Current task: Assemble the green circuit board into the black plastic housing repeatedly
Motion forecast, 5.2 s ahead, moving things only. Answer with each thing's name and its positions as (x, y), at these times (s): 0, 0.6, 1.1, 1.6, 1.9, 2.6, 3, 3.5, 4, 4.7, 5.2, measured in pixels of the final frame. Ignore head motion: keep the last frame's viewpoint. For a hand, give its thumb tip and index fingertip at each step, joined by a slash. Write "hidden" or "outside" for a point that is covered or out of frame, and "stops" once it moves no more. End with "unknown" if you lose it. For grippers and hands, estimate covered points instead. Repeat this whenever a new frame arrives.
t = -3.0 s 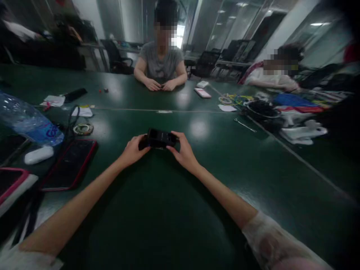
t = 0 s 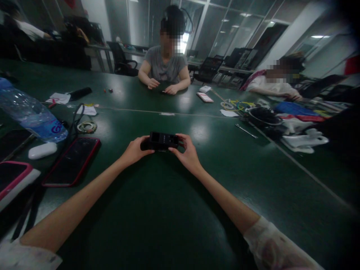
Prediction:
black plastic housing: (165, 140) (164, 141) (183, 131) (185, 136) (184, 137) (185, 135) (167, 137) (165, 140) (163, 142) stops
right hand: (170, 148)/(176, 135) (171, 149)/(173, 135) (183, 139)/(193, 132) (184, 142)/(193, 137) (184, 144)/(195, 135) (184, 142)/(192, 134) (173, 146)/(176, 132) (171, 148)/(172, 134) (169, 151)/(173, 133) (169, 151)/(172, 137) (170, 151)/(172, 138)

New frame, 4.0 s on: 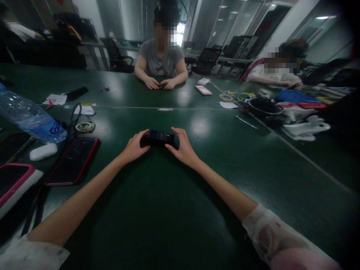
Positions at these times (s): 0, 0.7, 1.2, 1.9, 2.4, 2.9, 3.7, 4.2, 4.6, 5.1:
black plastic housing: (162, 138) (163, 138) (164, 138) (164, 137) (164, 138) (164, 137) (182, 127) (184, 131) (183, 131) (178, 124)
right hand: (167, 146)/(171, 128) (168, 146)/(170, 132) (169, 146)/(170, 133) (169, 146)/(171, 133) (169, 146)/(171, 133) (169, 144)/(172, 132) (182, 134)/(191, 127) (183, 136)/(194, 127) (183, 136)/(192, 128) (180, 134)/(188, 124)

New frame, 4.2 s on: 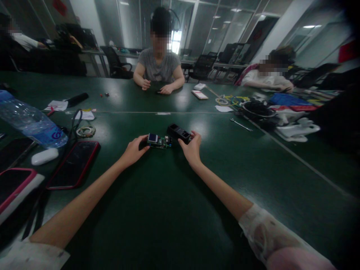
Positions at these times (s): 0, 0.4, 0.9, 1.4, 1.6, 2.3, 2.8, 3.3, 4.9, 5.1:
black plastic housing: (181, 134) (180, 134) (175, 127) (162, 136) (162, 138) (161, 141) (161, 141) (162, 141) (176, 134) (177, 134)
right hand: (181, 139)/(191, 130) (180, 139)/(189, 131) (177, 137)/(184, 127) (169, 145)/(170, 131) (168, 145)/(170, 132) (167, 148)/(169, 134) (167, 149)/(168, 136) (166, 148)/(169, 136) (179, 140)/(185, 132) (180, 141)/(187, 130)

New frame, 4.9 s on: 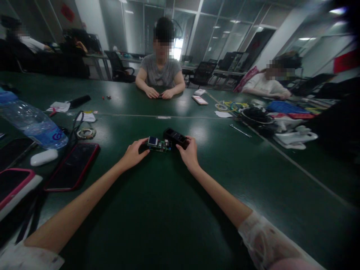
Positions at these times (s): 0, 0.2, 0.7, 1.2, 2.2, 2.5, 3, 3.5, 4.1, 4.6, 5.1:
black plastic housing: (176, 138) (177, 139) (176, 138) (164, 138) (162, 144) stops
right hand: (179, 145)/(185, 136) (179, 145)/(187, 135) (178, 142)/(185, 135) (170, 146)/(175, 134) (168, 149)/(170, 135) (168, 148)/(171, 135) (167, 150)/(169, 138) stops

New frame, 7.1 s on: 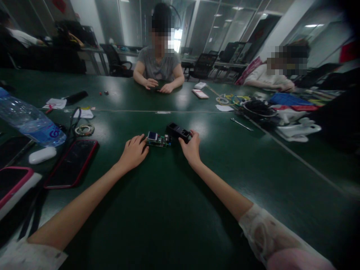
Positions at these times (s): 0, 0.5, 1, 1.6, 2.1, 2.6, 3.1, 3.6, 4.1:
black plastic housing: (179, 133) (179, 133) (179, 132) (170, 129) (163, 136) (161, 138) stops
right hand: (181, 138)/(189, 130) (181, 138)/(190, 130) (180, 139)/(188, 130) (175, 138)/(180, 127) (168, 143)/(172, 131) (167, 144)/(170, 132) (166, 146)/(170, 133) (166, 148)/(169, 137) (166, 148)/(168, 137)

